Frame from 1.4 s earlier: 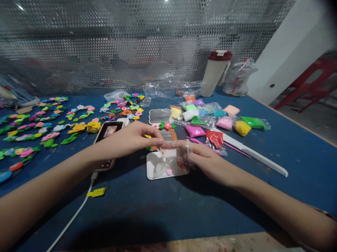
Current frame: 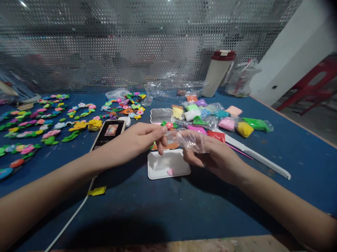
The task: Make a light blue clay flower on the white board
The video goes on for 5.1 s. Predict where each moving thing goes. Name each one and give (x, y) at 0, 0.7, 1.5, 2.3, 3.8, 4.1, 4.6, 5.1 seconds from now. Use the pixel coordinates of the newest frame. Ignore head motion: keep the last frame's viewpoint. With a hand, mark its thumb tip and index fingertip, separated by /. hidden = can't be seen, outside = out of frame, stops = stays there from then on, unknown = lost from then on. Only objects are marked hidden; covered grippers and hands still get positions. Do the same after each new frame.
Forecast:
small clear plastic bag: (185, 141) (181, 142) (185, 140) (182, 142) (182, 133) (179, 132) (176, 129) (217, 104)
left hand: (170, 129)/(168, 150) (164, 129)/(156, 143) (176, 138)/(170, 149) (169, 130)/(157, 148) (168, 128)/(173, 129) (167, 129)/(170, 130) (165, 127)/(167, 127) (169, 126)/(166, 131)
right hand: (189, 146)/(171, 139) (185, 147)/(173, 146) (186, 148)/(171, 136) (182, 148)/(177, 152) (190, 139)/(180, 132) (190, 139)/(195, 134) (198, 128)/(193, 125) (228, 105)/(229, 115)

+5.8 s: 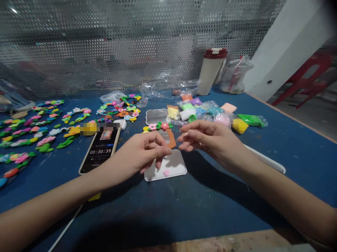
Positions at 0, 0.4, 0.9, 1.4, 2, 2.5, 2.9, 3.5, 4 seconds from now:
light blue clay lump: hidden (165, 146) (161, 144) (167, 144) (170, 151) (173, 155) (174, 145) (175, 153) (173, 149)
small white clay piece: hidden (179, 144) (178, 146) (177, 149) (176, 152) hidden hidden hidden hidden
left hand: (175, 148)/(167, 154) (173, 147)/(170, 144) (170, 147)/(164, 141) (170, 146)/(170, 137) (175, 154)/(173, 149) (177, 165)/(168, 163) (172, 149)/(170, 168) (179, 163)/(172, 171) (176, 150)/(166, 167)
right hand: (186, 131)/(182, 132) (179, 141)/(176, 139) (175, 151)/(165, 150) (175, 152)/(175, 149) (172, 154)/(177, 148) (173, 156)/(177, 160) (181, 138)/(183, 141) (172, 160)/(173, 157) (177, 142)/(177, 147)

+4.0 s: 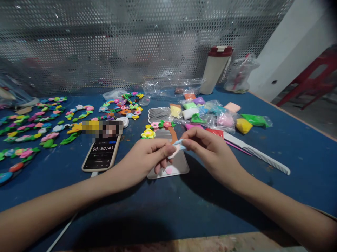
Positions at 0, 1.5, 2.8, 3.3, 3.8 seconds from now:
light blue clay lump: (177, 147) (177, 152) (177, 157) (169, 139) (166, 148)
left hand: (180, 148)/(170, 165) (182, 164)/(182, 178) (186, 164)/(184, 179) (167, 135)/(181, 144) (177, 159)/(182, 150)
right hand: (182, 140)/(181, 145) (180, 151)/(193, 167) (176, 149)/(162, 152) (197, 107)/(201, 104) (194, 110)/(197, 105)

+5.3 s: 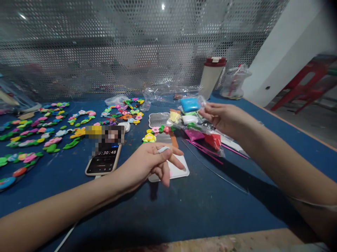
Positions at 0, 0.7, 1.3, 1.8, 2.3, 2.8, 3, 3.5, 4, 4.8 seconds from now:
light blue clay lump: (163, 149) (170, 157) (169, 151) (167, 154) (165, 157) (165, 162) (165, 164) (164, 170) (164, 167) hidden
bag of bright blue clay: (191, 105) (188, 124) (192, 129) (186, 140) (185, 146) (181, 147) (182, 148) (185, 152) (181, 150) (180, 153)
left hand: (177, 149)/(182, 158) (178, 153)/(184, 157) (181, 153)/(187, 166) (176, 145)/(174, 168) (183, 155)/(182, 165) (183, 151)/(176, 164) (185, 158)/(177, 171) (183, 165)/(176, 184) (192, 175)/(170, 175) (175, 152)/(170, 171)
right hand: (205, 108)/(204, 106) (195, 128)/(198, 132) (198, 125)/(201, 131) (188, 151)/(196, 162) (180, 164)/(186, 171) (177, 164)/(180, 174) (174, 168)/(191, 171) (185, 163)/(201, 179) (182, 165)/(185, 176) (182, 171)/(186, 136)

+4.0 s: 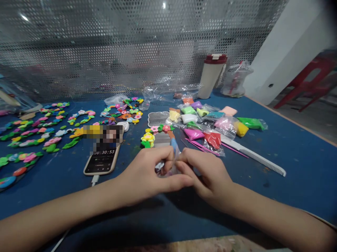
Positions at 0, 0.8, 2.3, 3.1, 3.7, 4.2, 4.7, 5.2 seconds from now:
light blue clay lump: (159, 167) hidden hidden (154, 142) (154, 145) hidden hidden hidden
bag of bright blue clay: (174, 150) (174, 153) (179, 156) (186, 144) (189, 139) (183, 147) (181, 159) (176, 161)
left hand: (187, 175)/(165, 176) (170, 151)/(165, 171) (169, 155)/(166, 162) (155, 129)/(170, 134) (159, 134)/(168, 126) (173, 147)/(171, 157) (170, 145)/(166, 157) (171, 147)/(172, 152)
right hand: (177, 165)/(181, 177) (177, 171)/(182, 135) (179, 158)/(177, 156) (182, 147)/(184, 142) (183, 142)/(186, 137) (174, 157)/(178, 132) (178, 152)/(175, 152) (179, 148)/(176, 155)

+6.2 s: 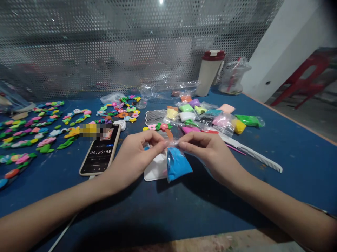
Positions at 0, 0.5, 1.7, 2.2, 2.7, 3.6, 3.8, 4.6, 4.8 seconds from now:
light blue clay lump: hidden hidden (172, 151) (175, 146) (171, 146) (171, 143) (171, 147) (171, 143) (170, 150)
bag of bright blue clay: (178, 163) (188, 146) (210, 120) stops
left hand: (170, 142)/(165, 152) (172, 148)/(175, 151) (179, 159)/(173, 153) (175, 152)/(170, 165) (178, 150)/(178, 155) (178, 159)/(177, 156) (178, 156)/(173, 165) (178, 157)/(177, 154) (176, 156)/(172, 167)
right hand: (177, 144)/(178, 150) (186, 129)/(191, 136) (172, 152)/(174, 158) (181, 138)/(182, 145) (174, 150)/(166, 141) (175, 147)/(175, 149) (172, 152)/(173, 142) (175, 144)/(177, 127) (172, 152)/(165, 150)

